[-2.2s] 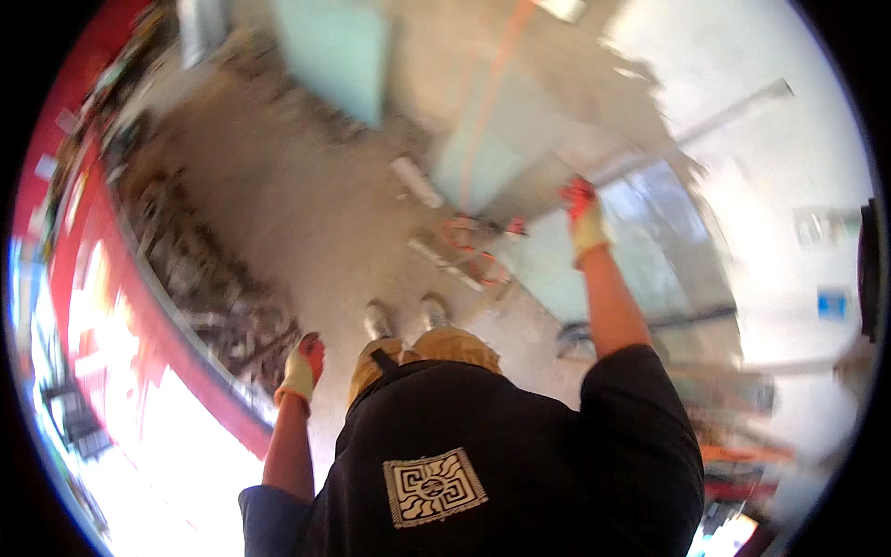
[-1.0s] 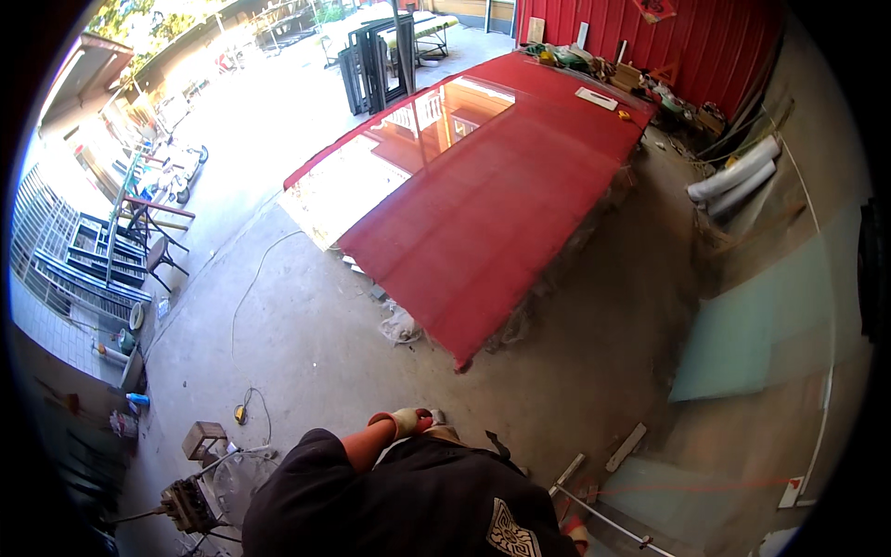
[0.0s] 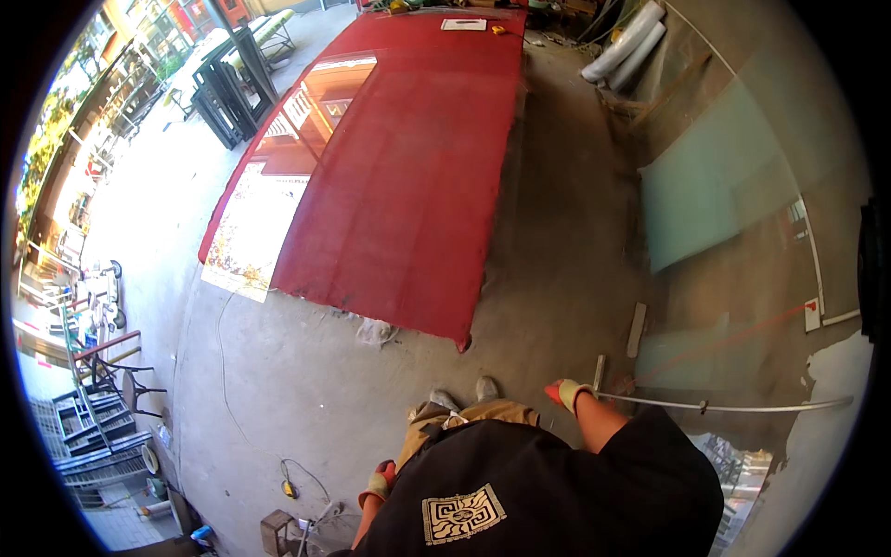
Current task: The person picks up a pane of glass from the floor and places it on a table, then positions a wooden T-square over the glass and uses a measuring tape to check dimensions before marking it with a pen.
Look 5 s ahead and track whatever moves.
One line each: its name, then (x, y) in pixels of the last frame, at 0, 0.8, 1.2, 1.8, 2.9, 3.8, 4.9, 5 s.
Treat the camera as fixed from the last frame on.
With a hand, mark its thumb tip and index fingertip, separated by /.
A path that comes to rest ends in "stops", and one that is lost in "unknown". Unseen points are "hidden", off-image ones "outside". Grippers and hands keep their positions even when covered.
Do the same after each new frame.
clear glass pane: (383, 188) (383, 188) (383, 188) (383, 188) (382, 236) (344, 328) (333, 357) (339, 368)
left hand: (394, 460)/(395, 456) (310, 414)/(312, 412) (298, 404)/(303, 403) (249, 314)/(266, 319) (235, 294)/(254, 296) (218, 393)/(225, 405) (224, 413)/(226, 422) (229, 413)/(233, 423)
right hand: (546, 391)/(550, 396) (483, 410)/(489, 416) (449, 384)/(455, 388) (423, 364)/(431, 359) (397, 355)/(394, 353) (372, 477)/(367, 469) (362, 496)/(353, 481) (374, 490)/(370, 484)

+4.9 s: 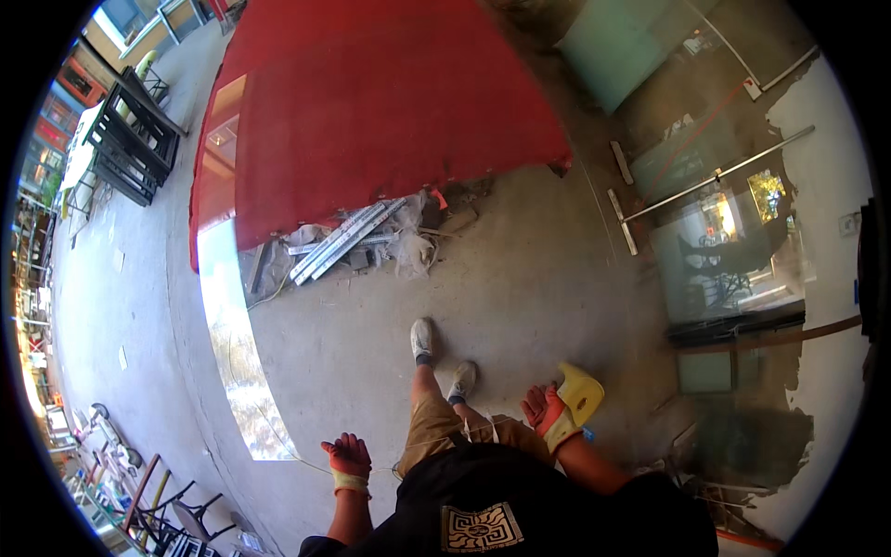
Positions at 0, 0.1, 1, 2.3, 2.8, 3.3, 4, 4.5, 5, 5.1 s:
clear glass pane: (411, 285) (417, 299) (403, 266) (407, 241) (410, 253) (444, 184) (464, 137) (455, 113) (433, 122) (432, 122)
left hand: (328, 438)/(339, 447) (330, 436)/(344, 444) (325, 376)/(340, 374) (308, 343)/(332, 333) (316, 351)/(336, 337) (370, 343)/(384, 335) (459, 318)/(468, 304) (531, 240)/(533, 240) (554, 271)/(551, 266) (555, 267)/(552, 262)
right hand: (560, 382)/(537, 379) (551, 380)/(538, 384) (553, 311)/(540, 317) (565, 258)/(554, 265) (559, 268)/(548, 280) (572, 206)/(562, 221) (582, 126)/(578, 143) (548, 73)/(550, 81) (524, 56)/(527, 57) (522, 53)/(525, 56)

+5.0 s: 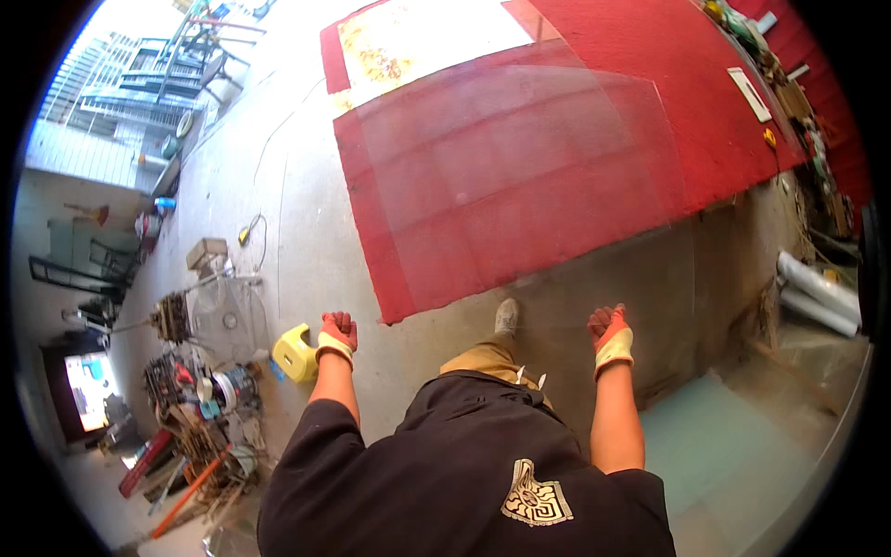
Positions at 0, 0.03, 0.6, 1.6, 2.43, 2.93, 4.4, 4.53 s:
clear glass pane: (494, 188) (493, 186) (515, 161) (544, 174) (573, 145) stops
left hand: (323, 311)/(334, 311) (326, 312)/(336, 312) (389, 330)/(395, 341) (398, 320)/(394, 329) (386, 324)/(404, 322) (572, 252)/(571, 260) (720, 312)/(714, 304) (718, 316)/(709, 309)
right hand: (620, 302)/(616, 307) (624, 300)/(618, 304) (669, 237)/(666, 263) (662, 219)/(660, 235) (661, 262)/(648, 278) (697, 395)/(682, 400) (821, 387)/(809, 389) (816, 399)/(806, 403)

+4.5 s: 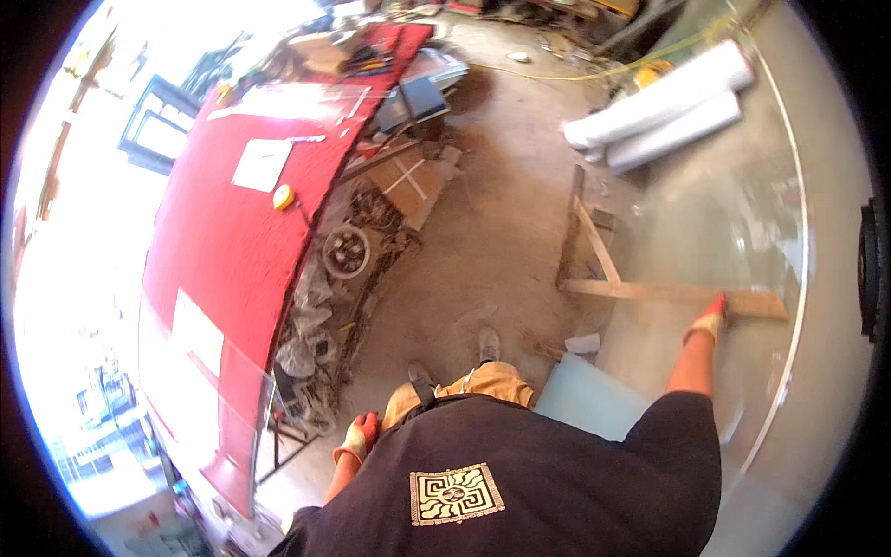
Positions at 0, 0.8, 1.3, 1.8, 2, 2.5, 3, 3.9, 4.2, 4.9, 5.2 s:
wooden T-square with diagonal brace: (633, 290) (603, 253) (373, 376) (296, 419) (267, 392) (202, 399) (210, 371) (220, 364) (221, 361) (220, 352) (198, 344)
left hand: (380, 422)/(378, 415) (402, 424)/(404, 418) (374, 416)/(358, 405) (328, 453)/(318, 456) (287, 457)/(280, 459) (200, 442)/(201, 438) (220, 404)/(226, 400) (240, 400)/(225, 397) (239, 397)/(224, 393) (239, 402)/(224, 397) (245, 391)/(232, 389)
right hand: (724, 292)/(715, 296) (621, 209)/(620, 208) (323, 339)/(335, 304) (172, 264)/(171, 273) (229, 268)/(233, 273) (288, 388)/(310, 392) (275, 401)/(292, 417) (291, 397)/(307, 416) (295, 402)/(316, 414) (291, 237)/(297, 209) (299, 197)/(297, 174)

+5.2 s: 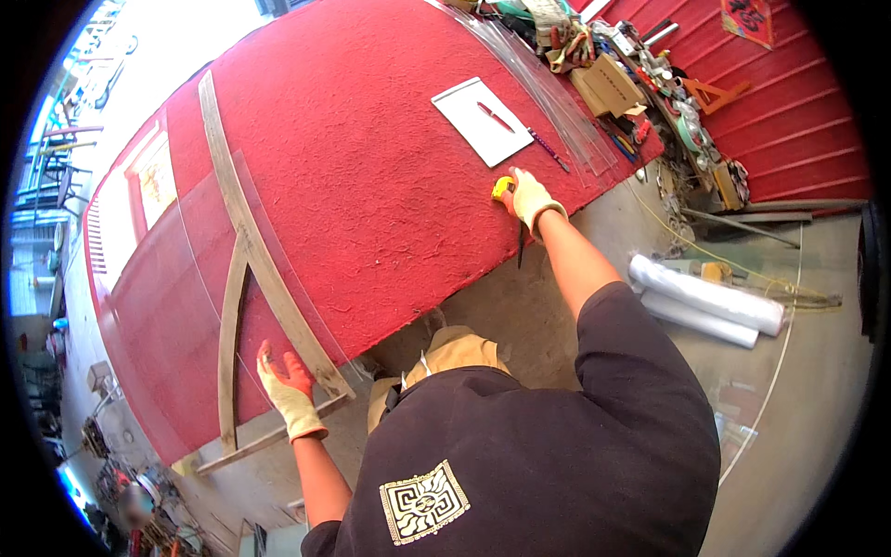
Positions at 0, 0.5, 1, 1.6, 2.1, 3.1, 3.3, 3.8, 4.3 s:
yellow tape measure: (504, 189) (487, 215) (423, 329) (422, 346) (538, 308) (504, 302) (505, 296) (462, 295) (418, 307)
left hand: (286, 357)/(266, 344) (391, 321)/(385, 306) (403, 327)/(403, 329) (402, 346)/(398, 346) (187, 394)/(197, 386) (240, 371)/(245, 357) (198, 395)/(204, 383) (237, 425)/(244, 416) (298, 460)/(307, 451)
right hand: (506, 196)/(515, 169) (480, 229)/(481, 210) (439, 340)/(407, 316) (411, 368)/(392, 337) (504, 309)/(512, 316) (474, 304)/(477, 299) (475, 299)/(477, 294) (431, 297)/(432, 294) (392, 310)/(396, 305)

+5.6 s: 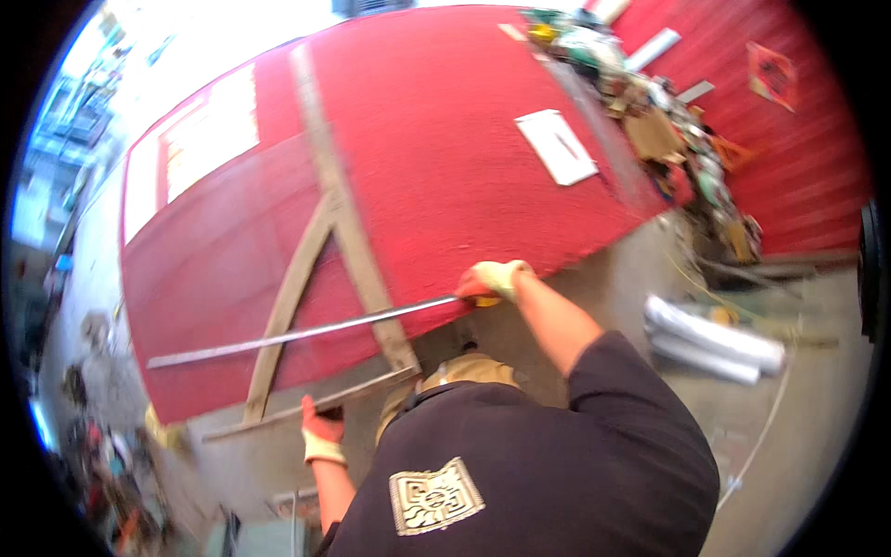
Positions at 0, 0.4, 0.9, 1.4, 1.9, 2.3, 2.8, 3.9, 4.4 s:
wooden T-square with diagonal brace: (334, 237) (317, 266) (312, 259) (311, 258) (302, 264) (300, 265) (303, 268) (301, 280) (300, 279)
yellow tape measure: (484, 298) (459, 292) (387, 280) (389, 277) (429, 258) (432, 260) (437, 261) (473, 253) (471, 255)
left hand: (304, 395)/(318, 389) (307, 393)/(324, 390) (308, 390)/(328, 382) (308, 390)/(330, 385) (286, 403)/(300, 397) (280, 405)/(292, 402) (284, 405)/(292, 404) (276, 407)/(283, 409) (274, 408)/(283, 410)
right hand: (469, 299)/(462, 293) (431, 287)/(439, 291) (357, 278)/(370, 280) (359, 271)/(372, 267) (417, 257)/(429, 253) (422, 259)/(433, 252) (428, 264)/(436, 257) (468, 257)/(473, 251) (465, 258)/(472, 252)

